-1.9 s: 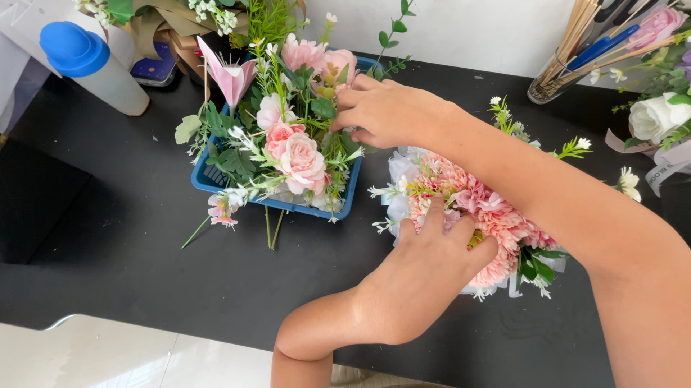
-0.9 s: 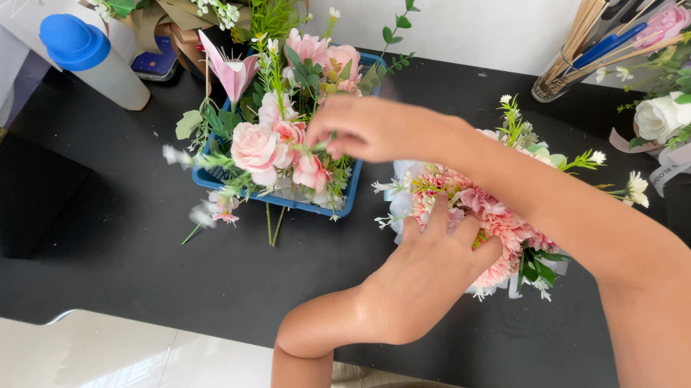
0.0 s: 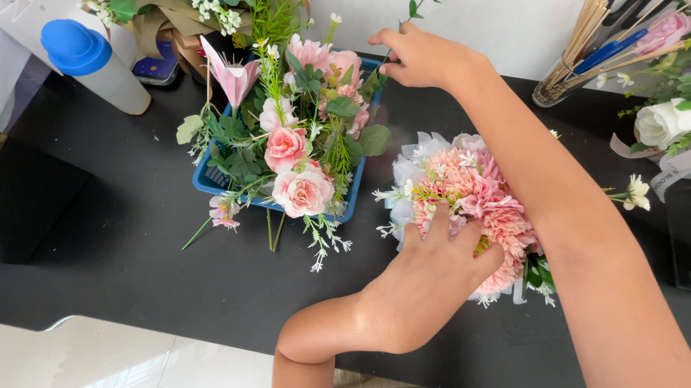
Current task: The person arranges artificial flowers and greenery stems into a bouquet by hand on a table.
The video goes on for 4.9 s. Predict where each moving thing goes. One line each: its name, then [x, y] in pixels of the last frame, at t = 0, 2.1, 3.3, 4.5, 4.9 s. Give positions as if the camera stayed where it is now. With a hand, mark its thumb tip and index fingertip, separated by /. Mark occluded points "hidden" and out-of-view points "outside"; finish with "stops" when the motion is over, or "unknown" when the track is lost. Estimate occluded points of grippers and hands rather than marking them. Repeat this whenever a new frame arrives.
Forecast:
pink flower bouquet with white wrap: [473, 205] [538, 219] stops
long green eucalyptus stem: [410, 13] hidden outside [660, 249] outside
left hand: [440, 263]/[472, 256] [431, 221]/[486, 211] [431, 194]/[481, 158] [447, 259]/[542, 218] [451, 248]/[549, 232]

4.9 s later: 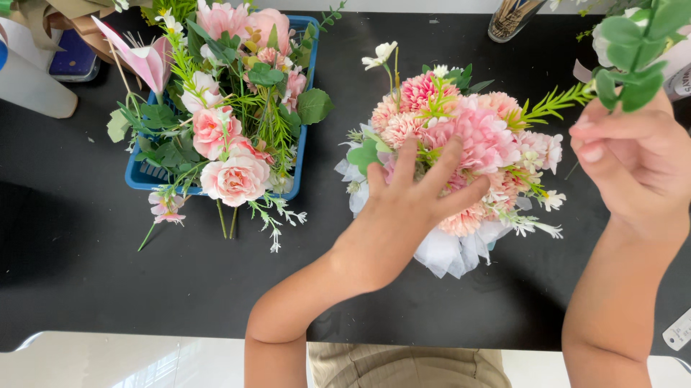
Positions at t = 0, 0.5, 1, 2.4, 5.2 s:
pink flower bouquet with white wrap: [453, 160] [445, 149] [427, 146] [446, 150] [453, 161]
long green eucalyptus stem: [642, 48] [462, 60] [500, 99] [403, 192] hidden
left hand: [393, 207]/[483, 176] [360, 182]/[449, 153] [391, 253]/[423, 209] [385, 235]/[429, 225] [384, 269]/[397, 236]
right hand: [586, 142]/[582, 130] [513, 165]/[506, 143] [467, 258]/[491, 194] [488, 236]/[493, 240] unknown

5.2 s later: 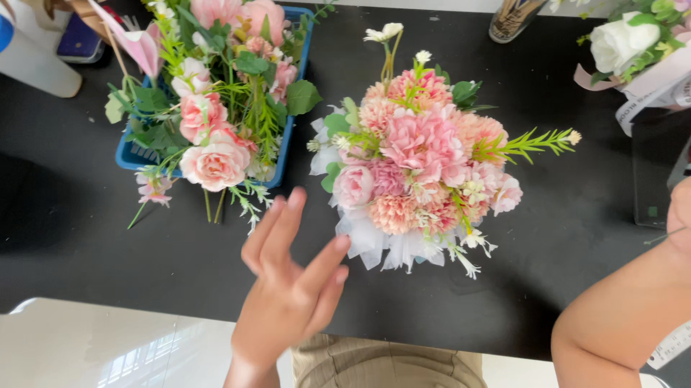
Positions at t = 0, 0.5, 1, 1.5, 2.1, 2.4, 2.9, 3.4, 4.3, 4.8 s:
long green eucalyptus stem: hidden hidden hidden [629, 147] outside outside outside outside outside [585, 4]
left hand: [345, 264]/[357, 232] [425, 229]/[424, 189] [428, 200]/[443, 153] [474, 197]/[484, 167] [467, 199]/[476, 170] [464, 199]/[477, 168] [465, 197]/[476, 167] [460, 199]/[472, 181] [458, 204]/[473, 186] [457, 204]/[474, 186]

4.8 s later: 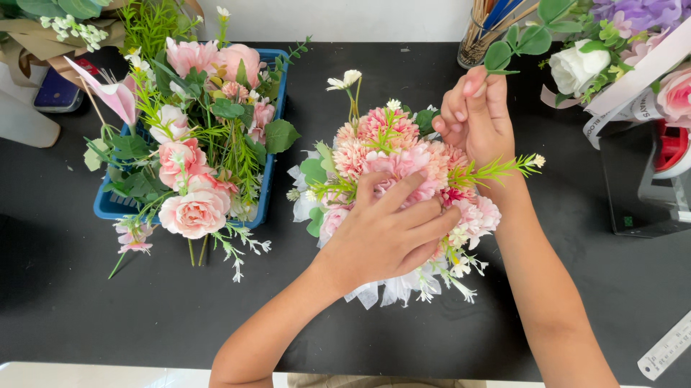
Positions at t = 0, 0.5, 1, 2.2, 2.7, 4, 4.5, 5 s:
pink flower bouquet with white wrap: [397, 192] [396, 193] [396, 190] [403, 204] [399, 205] [396, 200] [388, 214] [374, 216]
long green eucalyptus stem: [537, 36] [561, 24] [552, 33] [614, 51] [626, 56] [648, 61] [343, 94] [342, 323]
left hand: [438, 230]/[452, 212] [437, 229]/[452, 213] [439, 228]/[452, 212] [430, 211]/[423, 201] [425, 214]/[418, 205] [436, 239]/[434, 206] [400, 243]/[397, 240] [398, 236]/[378, 230]
right hand: [475, 85]/[468, 95] [498, 70]/[494, 80] [492, 79]/[487, 89] [542, 103]/[518, 120] [538, 117]/[514, 131] [556, 127]/[528, 126] [459, 177]/[454, 176] [437, 242]/[418, 240]

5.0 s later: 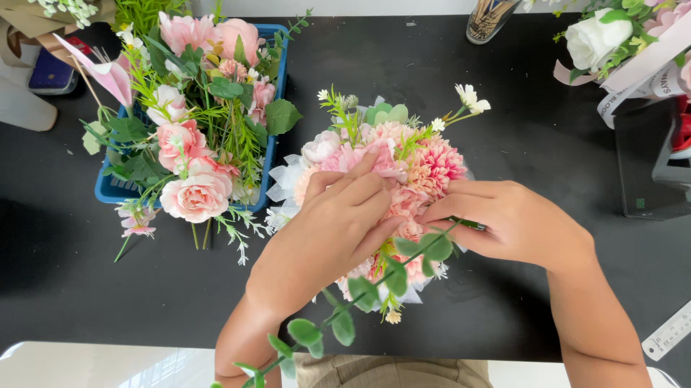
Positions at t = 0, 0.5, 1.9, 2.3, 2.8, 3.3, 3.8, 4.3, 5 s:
long green eucalyptus stem: [345, 307] [336, 305] [293, 273] [665, 185] [641, 187] [648, 198] [652, 178] [614, 169] [593, 82]
left hand: [403, 220]/[381, 214] [414, 251]/[399, 200] [425, 251]/[448, 210] [386, 213]/[398, 174] [343, 190]/[358, 176] [342, 191]/[356, 180] [341, 191]/[353, 180] [342, 190]/[352, 181] [361, 230]/[354, 200]
right hand: [443, 226]/[423, 224] [444, 233]/[438, 223] [482, 228]/[455, 200] [610, 199]/[565, 226] [563, 198]/[523, 209] [534, 204]/[504, 211] [537, 193]/[506, 203] [479, 195]/[452, 209] [473, 151]/[469, 147]

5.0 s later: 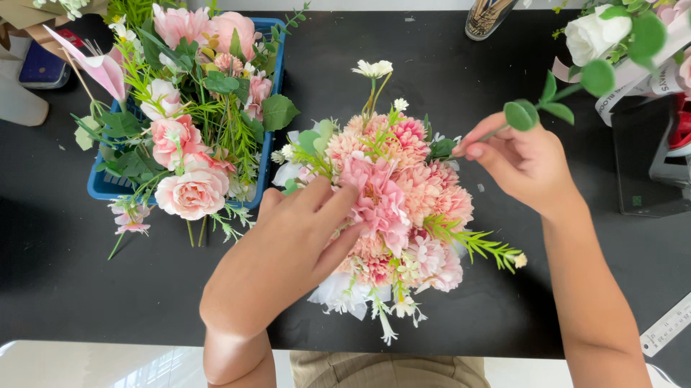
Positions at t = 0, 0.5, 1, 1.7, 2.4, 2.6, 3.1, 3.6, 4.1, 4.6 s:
long green eucalyptus stem: [594, 78] [584, 60] [537, 54] [537, 63] [527, 61] [509, 58] [525, 70] [522, 70] [506, 65] [532, 79]
left hand: [360, 227]/[354, 197] [364, 217]/[370, 225] [342, 229]/[368, 236] [350, 226]/[370, 232] [348, 236]/[375, 239] [350, 233]/[375, 236] [338, 231]/[368, 239] [343, 236]/[370, 239] [341, 237]/[373, 239] [351, 235]/[372, 232]
right hand: [473, 147]/[469, 143] [467, 137]/[463, 139] [447, 138]/[450, 140] [446, 141]/[440, 139] [429, 156]/[427, 155] [421, 160]/[420, 153] [444, 156]/[450, 133] [435, 164]/[439, 152] [432, 158]/[436, 152] [458, 155]/[447, 129]

